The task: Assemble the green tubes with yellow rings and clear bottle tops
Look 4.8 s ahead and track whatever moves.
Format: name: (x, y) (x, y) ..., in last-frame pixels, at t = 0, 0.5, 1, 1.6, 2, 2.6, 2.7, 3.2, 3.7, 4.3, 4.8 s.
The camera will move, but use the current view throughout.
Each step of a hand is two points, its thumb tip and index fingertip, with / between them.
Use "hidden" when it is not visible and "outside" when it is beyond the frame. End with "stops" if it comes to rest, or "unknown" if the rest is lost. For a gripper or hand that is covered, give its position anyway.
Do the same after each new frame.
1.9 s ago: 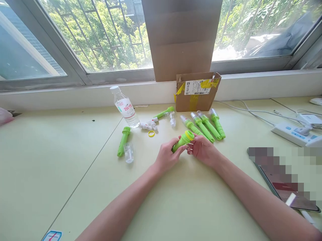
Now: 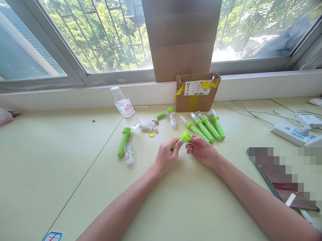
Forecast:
left hand: (181, 142)/(183, 144) (182, 141)/(179, 153) (180, 138)/(176, 151) (178, 138)/(177, 154) (185, 144)/(179, 150) (184, 147)/(180, 144) (184, 147)/(180, 144) (182, 145)/(181, 142) (185, 146)/(182, 145) (183, 144)/(181, 153) (182, 143)/(182, 153)

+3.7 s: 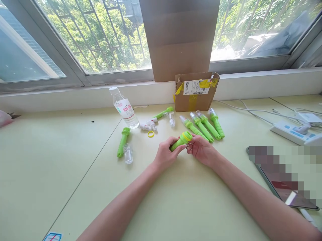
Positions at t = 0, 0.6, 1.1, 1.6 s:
left hand: (184, 146)/(181, 145) (182, 144)/(181, 153) (181, 143)/(182, 153) (179, 140)/(179, 145)

